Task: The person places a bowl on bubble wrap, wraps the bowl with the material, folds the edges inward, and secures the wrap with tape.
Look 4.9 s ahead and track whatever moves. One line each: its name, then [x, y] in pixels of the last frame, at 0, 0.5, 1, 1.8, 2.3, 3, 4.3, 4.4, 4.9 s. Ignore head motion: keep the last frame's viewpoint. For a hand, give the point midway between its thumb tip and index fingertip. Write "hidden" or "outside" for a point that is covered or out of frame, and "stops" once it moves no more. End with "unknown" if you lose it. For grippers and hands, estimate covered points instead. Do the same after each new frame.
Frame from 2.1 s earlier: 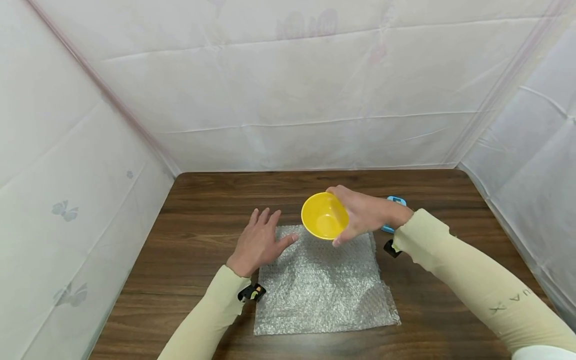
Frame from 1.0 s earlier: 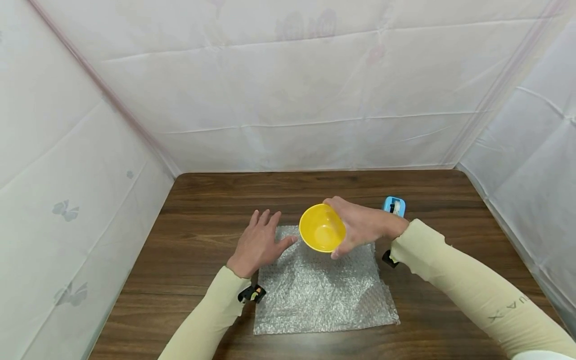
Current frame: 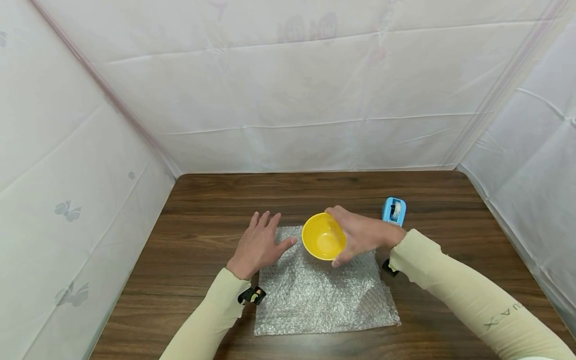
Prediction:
yellow bowl: [325, 237] [325, 242] [323, 247] stops
right hand: [319, 239] [319, 244] [318, 249] [317, 252] [317, 250] [322, 251] [350, 254] [352, 254] [362, 260]

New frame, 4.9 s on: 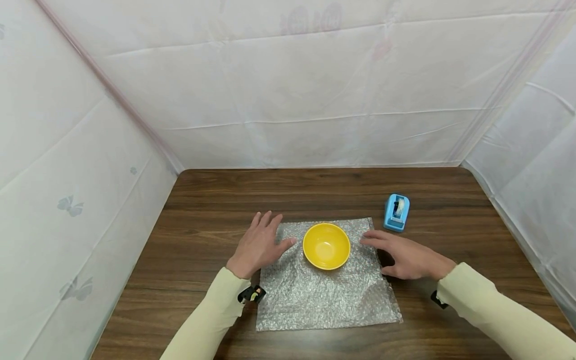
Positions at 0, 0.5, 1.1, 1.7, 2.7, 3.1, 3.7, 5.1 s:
right hand: [364, 257] [367, 269] [365, 272] [363, 268] [357, 261] stops

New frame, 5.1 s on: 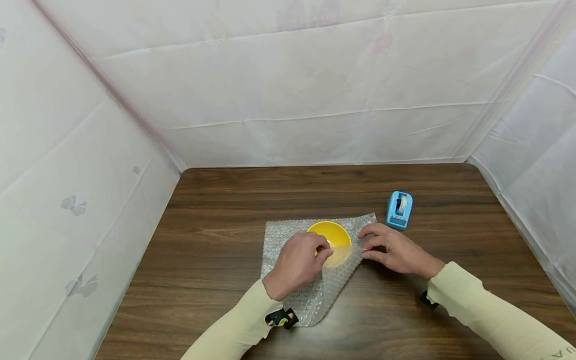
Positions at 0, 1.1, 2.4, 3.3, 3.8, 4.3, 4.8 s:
left hand: [324, 254] [308, 240] [304, 234] stops
right hand: [357, 257] [359, 256] [362, 247] [368, 225] [367, 222] [366, 218] [355, 215]

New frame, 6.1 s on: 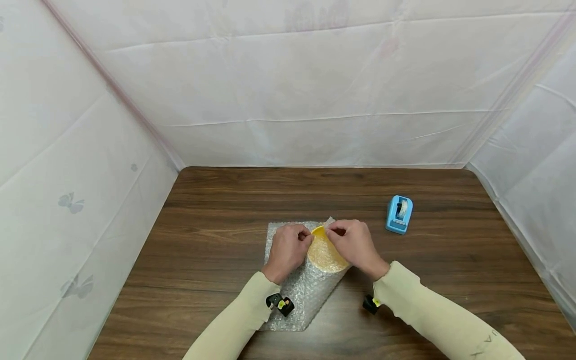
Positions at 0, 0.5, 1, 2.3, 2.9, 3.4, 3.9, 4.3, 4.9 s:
left hand: [304, 239] [312, 235] [313, 238] [311, 238] [312, 238] [310, 238] [310, 239] [300, 232] [265, 241]
right hand: [319, 232] [316, 239] [314, 240] [334, 262] [333, 265] stops

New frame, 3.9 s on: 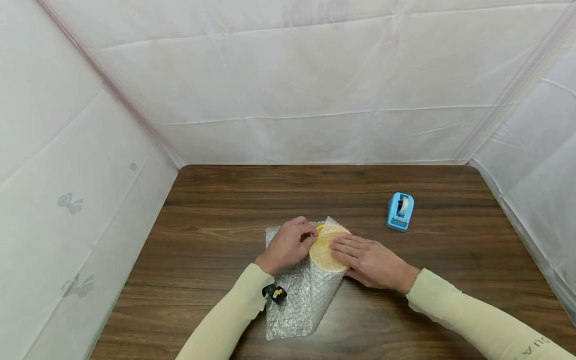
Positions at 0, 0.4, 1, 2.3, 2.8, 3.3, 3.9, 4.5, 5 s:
bubble wrap sheet: [308, 274] [306, 273] [306, 271] [307, 265] [315, 264] [318, 262] stops
left hand: [309, 237] [300, 230] [264, 239] [289, 218] [312, 229] [322, 239] [325, 241] stops
right hand: [331, 264] [331, 264] [332, 264] [330, 265] [329, 263] [326, 261] [325, 259] [329, 245] [330, 252]

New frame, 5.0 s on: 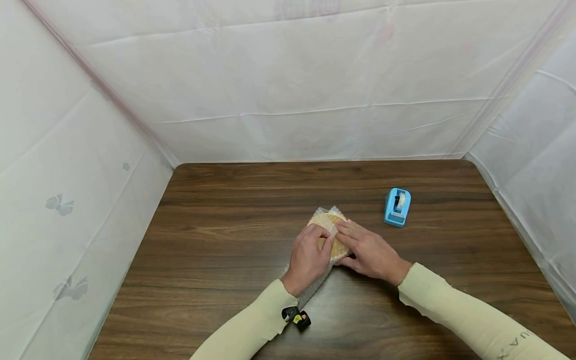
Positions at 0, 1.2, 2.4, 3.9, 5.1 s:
left hand: [326, 239] [330, 241] [332, 244] [281, 315] [287, 310]
right hand: [328, 250] [339, 240] stops

